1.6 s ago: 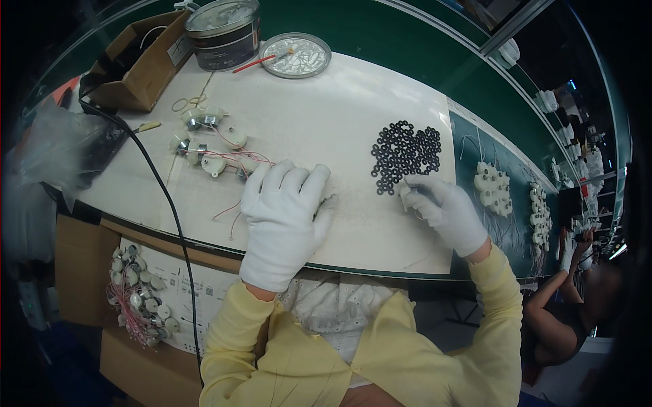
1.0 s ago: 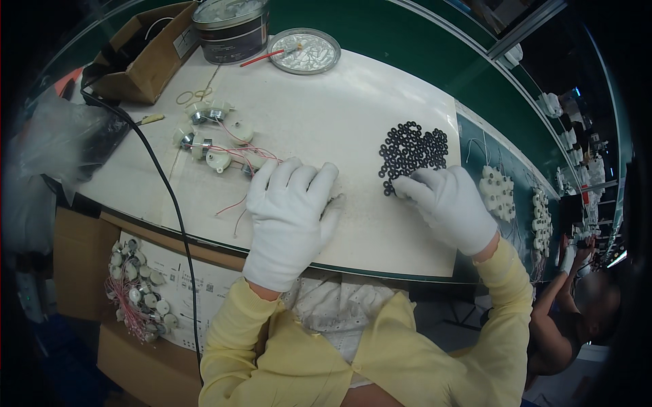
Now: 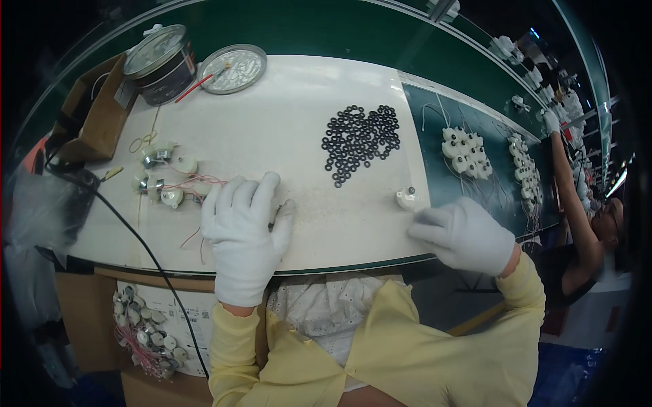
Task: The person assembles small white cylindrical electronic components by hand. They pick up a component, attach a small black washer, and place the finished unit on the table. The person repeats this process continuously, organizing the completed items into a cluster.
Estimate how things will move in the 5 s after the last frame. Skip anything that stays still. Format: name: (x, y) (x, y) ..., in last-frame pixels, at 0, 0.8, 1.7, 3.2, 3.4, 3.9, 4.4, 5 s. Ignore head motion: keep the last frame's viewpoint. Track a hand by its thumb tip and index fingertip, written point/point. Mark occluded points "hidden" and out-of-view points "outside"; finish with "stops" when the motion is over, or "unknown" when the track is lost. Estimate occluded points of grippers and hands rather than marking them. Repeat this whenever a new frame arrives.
white cylindrical motor with wires: (406, 198) (498, 185) hidden hidden hidden hidden hidden (484, 168)
white cylindrical motor with wires: hidden (251, 212) hidden (384, 155) (377, 155) (392, 181) (400, 188) (421, 213)
white cylindrical motor with wires: (201, 191) (201, 191) (201, 191) hidden hidden hidden (262, 210) (245, 215)
white cylindrical motor with wires: (164, 154) (164, 154) (164, 154) hidden hidden (253, 177) stops
small black washer: (411, 190) (502, 181) hidden hidden hidden hidden hidden hidden
small black washer: hidden hidden hidden hidden hidden hidden (394, 181) (417, 205)
left hand: (283, 205)/(272, 177) (263, 209)/(254, 176) (409, 276)/(423, 261) (267, 176)/(258, 171) (267, 175)/(260, 169) (263, 191)/(255, 185) (271, 211)/(251, 189) (252, 221)/(235, 196)
right hand: (430, 237)/(417, 226) (491, 190)/(495, 171) (474, 176)/(405, 155) (382, 155)/(376, 142) (380, 159)/(369, 142) (397, 188)/(384, 173) (422, 210)/(400, 198) (414, 227)/(421, 202)

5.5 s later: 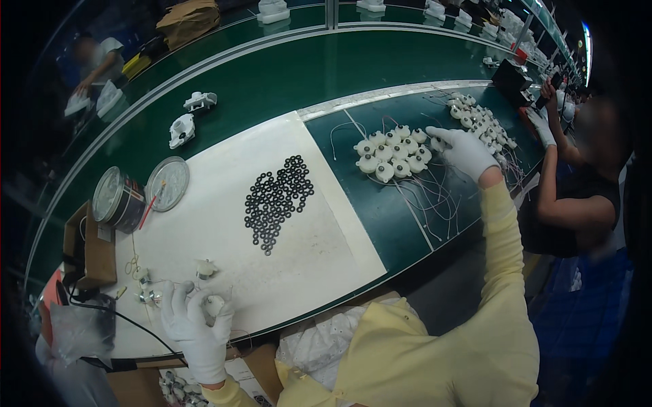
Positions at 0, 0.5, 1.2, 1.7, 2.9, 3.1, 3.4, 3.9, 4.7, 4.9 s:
white cylindrical motor with wires: (438, 143) (433, 148) (424, 144) (424, 144) hidden hidden hidden hidden hidden hidden
white cylindrical motor with wires: (213, 306) (198, 308) (190, 316) (253, 326) hidden hidden (331, 248) (327, 243) (286, 242) (281, 244)
left hand: (226, 305)/(204, 295) (207, 301)/(183, 291) (209, 312)/(176, 297) (289, 329)/(245, 299) (305, 316)/(279, 293) (331, 298)/(310, 270) (220, 303)/(198, 289) (224, 292)/(204, 280) (249, 287)/(239, 269) (253, 297)/(242, 269)
right hand: (441, 147)/(428, 130) (435, 154)/(436, 148) (452, 135)/(441, 125) (410, 101)/(419, 74) (405, 118)/(361, 114) (334, 207)/(283, 243) (319, 214)/(321, 258) (326, 250)/(327, 233) (299, 242)/(284, 230) (299, 247)/(277, 234)

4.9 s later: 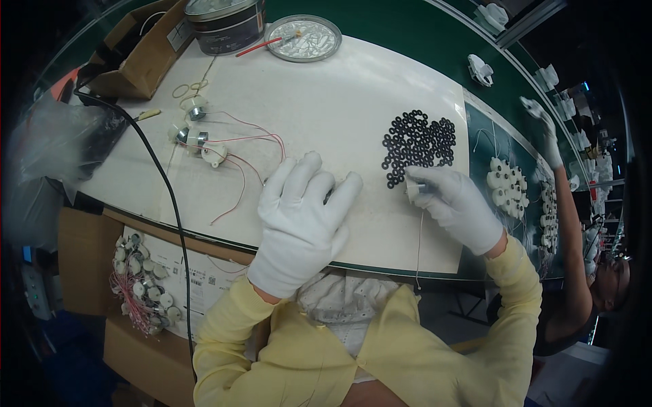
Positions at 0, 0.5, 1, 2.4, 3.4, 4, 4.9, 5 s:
white cylindrical motor with wires: (417, 189) (397, 181) (412, 203) (483, 190) (492, 190) stops
white cylindrical motor with wires: hidden hidden hidden (346, 208) (487, 267) (500, 268) (420, 187) (416, 185)
white cylindrical motor with wires: (312, 154) (312, 154) (312, 154) (312, 154) (312, 154) (322, 207) hidden hidden
left hand: (332, 216)/(353, 182) (334, 214)/(354, 176) (339, 208)/(352, 174) (325, 204)/(345, 176) (237, 112)/(229, 93) (317, 210)/(321, 187) (341, 226)/(346, 204) (343, 227)/(347, 204)
right hand: (415, 200)/(405, 173) (412, 187)/(403, 177) (424, 207)/(424, 199) (470, 203)/(476, 191) (518, 227)/(485, 261) (515, 225)/(496, 256) (423, 180)/(417, 174) (417, 179)/(414, 173)

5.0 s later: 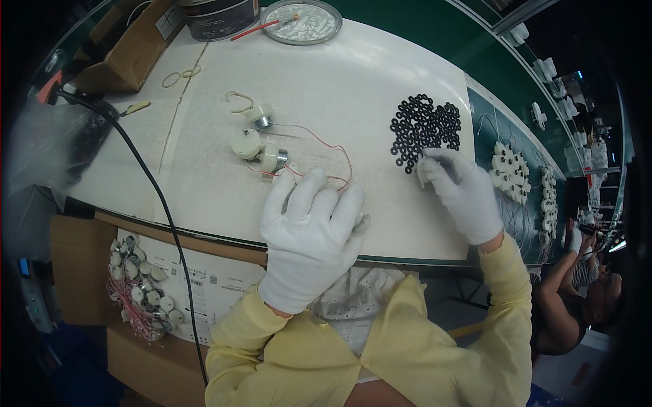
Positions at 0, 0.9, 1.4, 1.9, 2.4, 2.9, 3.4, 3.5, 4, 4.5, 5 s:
white cylindrical motor with wires: (426, 171) (426, 195) (437, 182) (450, 218) (490, 194) (500, 195) stops
white cylindrical motor with wires: hidden (351, 219) (347, 210) (327, 204) (308, 214) (317, 225) (399, 252) (424, 249) (463, 211) (437, 197) (426, 168)
left hand: (351, 216)/(356, 192) (349, 219)/(355, 192) (349, 218)/(356, 187) (342, 214)/(342, 185) (327, 214)/(325, 202) (344, 220)/(328, 210) (398, 255)/(385, 216) (327, 205)/(317, 174) (264, 107)/(247, 114) (360, 185)/(358, 173) (364, 202)/(363, 170)
right hand: (424, 164)/(420, 158) (417, 202)/(427, 188) (447, 204)/(444, 190) (440, 226)/(457, 200) (479, 205)/(491, 193) (484, 209)/(490, 200) (430, 200)/(354, 224) (445, 196)/(384, 230) (455, 200)/(459, 191) (433, 201)/(440, 183) (427, 161)/(421, 154)

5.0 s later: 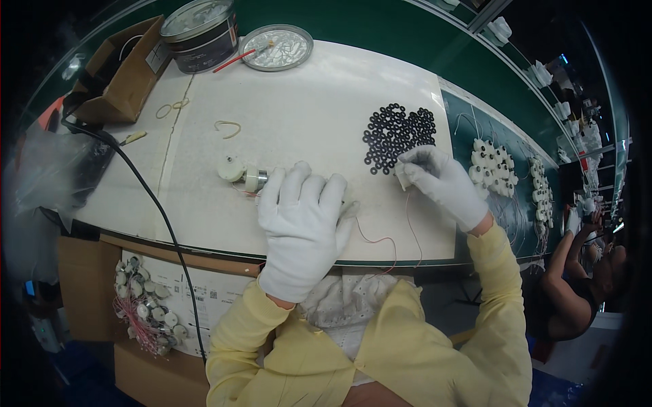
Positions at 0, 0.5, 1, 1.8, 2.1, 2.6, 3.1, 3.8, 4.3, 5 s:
white cylindrical motor with wires: (405, 174) (396, 172) (399, 179) (402, 197) (431, 191) (416, 196) (491, 209) (490, 195) stops
white cylindrical motor with wires: hidden hidden hidden hidden hidden (324, 202) (318, 204) (355, 266) (454, 235) (429, 173)
small black washer: hidden hidden hidden hidden (434, 184) (412, 192) (493, 211) (497, 192) hidden hidden
left hand: (345, 212)/(339, 182) (346, 212)/(340, 182) (346, 211)/(339, 182) (340, 206)/(335, 181) (338, 206)/(336, 181) (329, 204)/(330, 181) (320, 209)/(325, 182) (366, 258)/(369, 237) (289, 178)/(274, 147) (263, 171)/(259, 153)
right hand: (404, 167)/(399, 161) (399, 172)/(393, 162) (398, 184)/(399, 173) (403, 198)/(405, 191) (443, 222)/(426, 205) (398, 202)/(415, 183) (480, 210)/(489, 198) (507, 214)/(511, 206) (466, 199)/(438, 225) (430, 172)/(422, 154)

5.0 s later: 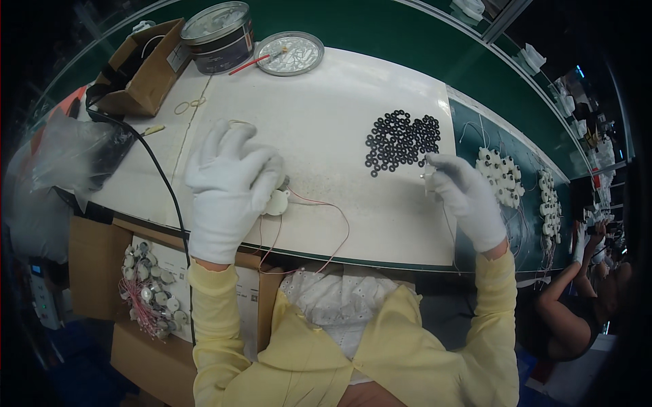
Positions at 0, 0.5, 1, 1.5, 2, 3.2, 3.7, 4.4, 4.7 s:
white cylindrical motor with wires: (432, 180) (404, 170) (400, 168) (401, 170) (424, 196) (421, 199) (432, 225) (500, 222) (497, 213)
white cylindrical motor with wires: (275, 202) (321, 218) hidden hidden hidden hidden hidden (297, 220) (296, 219)
small black washer: hidden hidden hidden hidden (402, 177) hidden (434, 218) (503, 221) hidden
left hand: (270, 167)/(267, 151) (322, 183)/(320, 162) (329, 213)/(326, 202) (331, 216)/(322, 208) (333, 216)/(320, 209) (329, 215)/(317, 207) (320, 212)/(316, 204) (316, 215)/(302, 206) (317, 211)/(300, 206)
right hand: (431, 178)/(426, 161) (402, 174)/(401, 153) (399, 171)/(397, 156) (400, 172)/(400, 157) (425, 201)/(423, 186) (417, 206)/(424, 195) (454, 257)/(444, 242) (491, 228)/(502, 207) (492, 223)/(500, 213)

